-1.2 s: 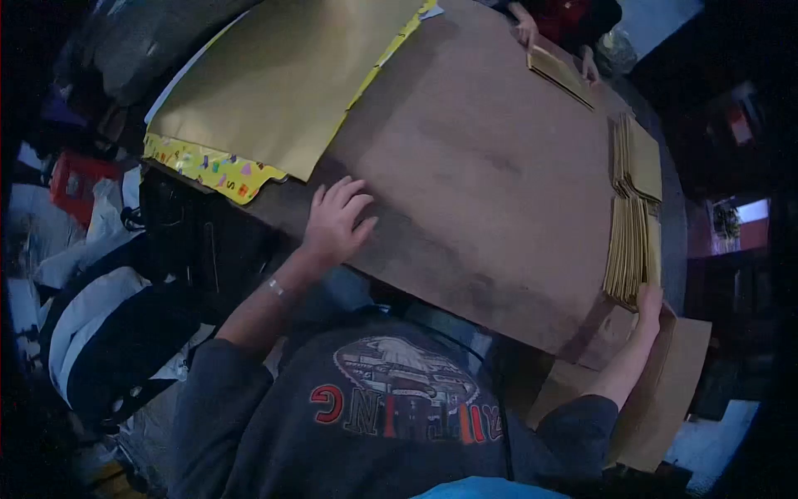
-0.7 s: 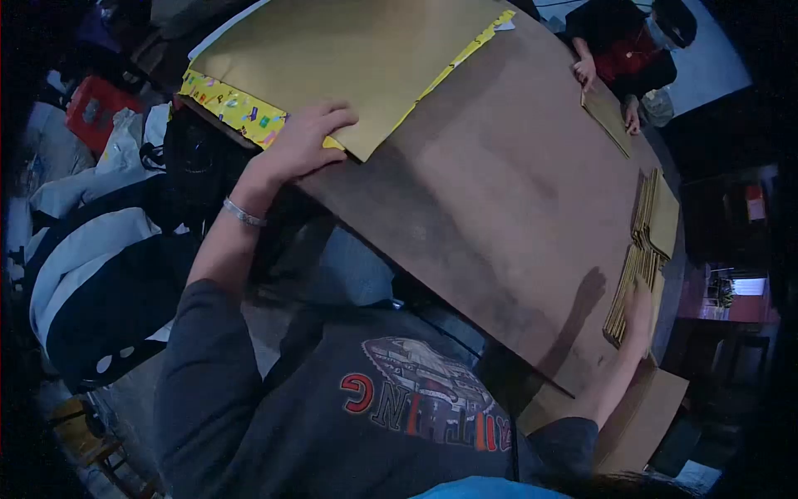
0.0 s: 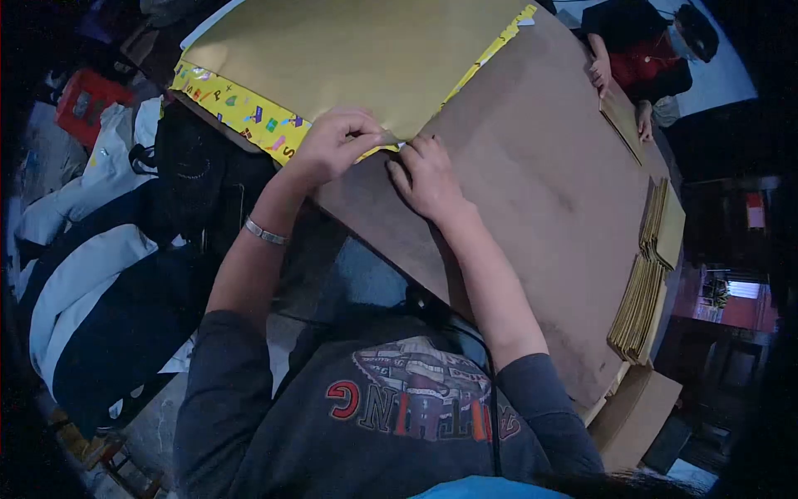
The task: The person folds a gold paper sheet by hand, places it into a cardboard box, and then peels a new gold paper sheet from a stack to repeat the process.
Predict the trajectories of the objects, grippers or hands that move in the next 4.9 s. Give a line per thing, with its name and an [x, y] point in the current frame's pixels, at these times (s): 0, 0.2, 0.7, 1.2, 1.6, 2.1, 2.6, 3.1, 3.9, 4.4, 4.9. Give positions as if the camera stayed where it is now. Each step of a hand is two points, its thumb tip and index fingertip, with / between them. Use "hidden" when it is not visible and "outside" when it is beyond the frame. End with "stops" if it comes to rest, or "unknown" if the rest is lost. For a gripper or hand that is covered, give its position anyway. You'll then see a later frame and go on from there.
large gold paper sheet: [355, 50] [358, 52] [362, 50] [364, 53] [362, 62] [365, 65] [364, 64] [357, 60] stops
left hand: [378, 139]/[376, 138] [378, 138]/[376, 137] [379, 149]/[378, 140] [378, 159]/[378, 144] [377, 159]/[378, 145] [375, 154]/[376, 144] [374, 144]/[372, 141] [368, 123]/[363, 117] [377, 157]/[382, 128] [378, 160]/[382, 129] [378, 152]/[380, 129]

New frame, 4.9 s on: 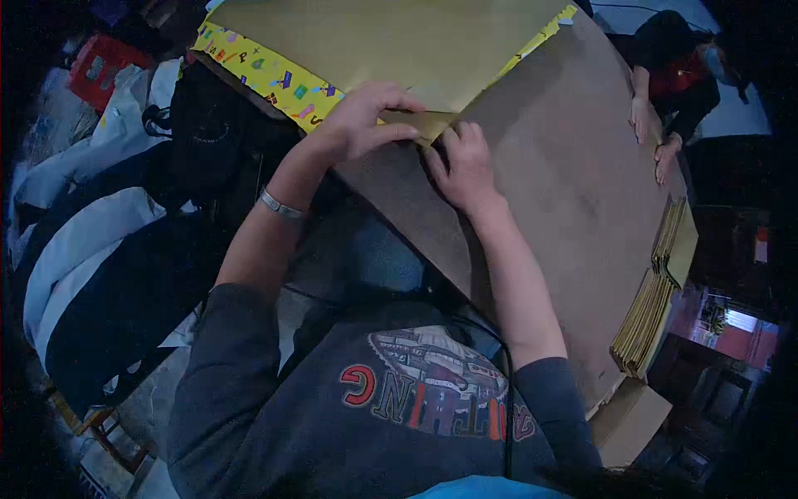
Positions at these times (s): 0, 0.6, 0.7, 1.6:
left hand: [414, 133]/[418, 109] [414, 131]/[416, 119] [417, 130]/[416, 119] [392, 103]/[391, 96]

